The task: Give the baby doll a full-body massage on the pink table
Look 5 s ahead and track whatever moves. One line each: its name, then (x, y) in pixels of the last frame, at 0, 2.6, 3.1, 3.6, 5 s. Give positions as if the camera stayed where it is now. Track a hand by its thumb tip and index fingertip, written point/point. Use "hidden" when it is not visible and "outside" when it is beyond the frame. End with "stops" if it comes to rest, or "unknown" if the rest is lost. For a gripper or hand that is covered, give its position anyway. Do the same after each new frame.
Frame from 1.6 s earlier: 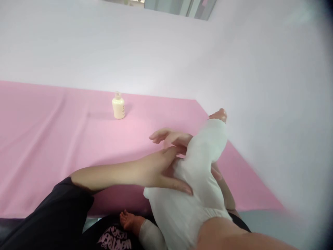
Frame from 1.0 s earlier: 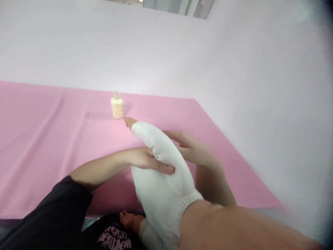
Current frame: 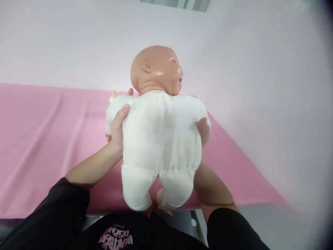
baby doll with white body: (161, 135) hidden hidden (151, 132) (149, 135)

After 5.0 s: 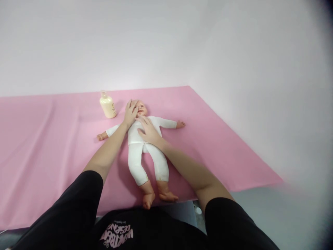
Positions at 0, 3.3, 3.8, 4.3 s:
right hand: (138, 128)/(134, 119) (151, 103)/(144, 100) unknown

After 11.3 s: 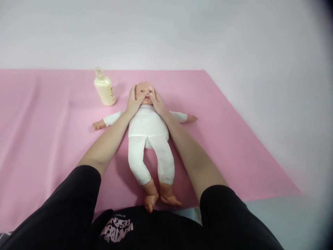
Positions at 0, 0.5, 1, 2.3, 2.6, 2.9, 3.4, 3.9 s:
left hand: (145, 93)/(137, 84) (138, 90)/(137, 84) (139, 89)/(137, 84) (141, 91)/(138, 84) (138, 89)/(137, 84) (137, 88)/(137, 85) (143, 91)/(138, 84) (144, 92)/(138, 84)

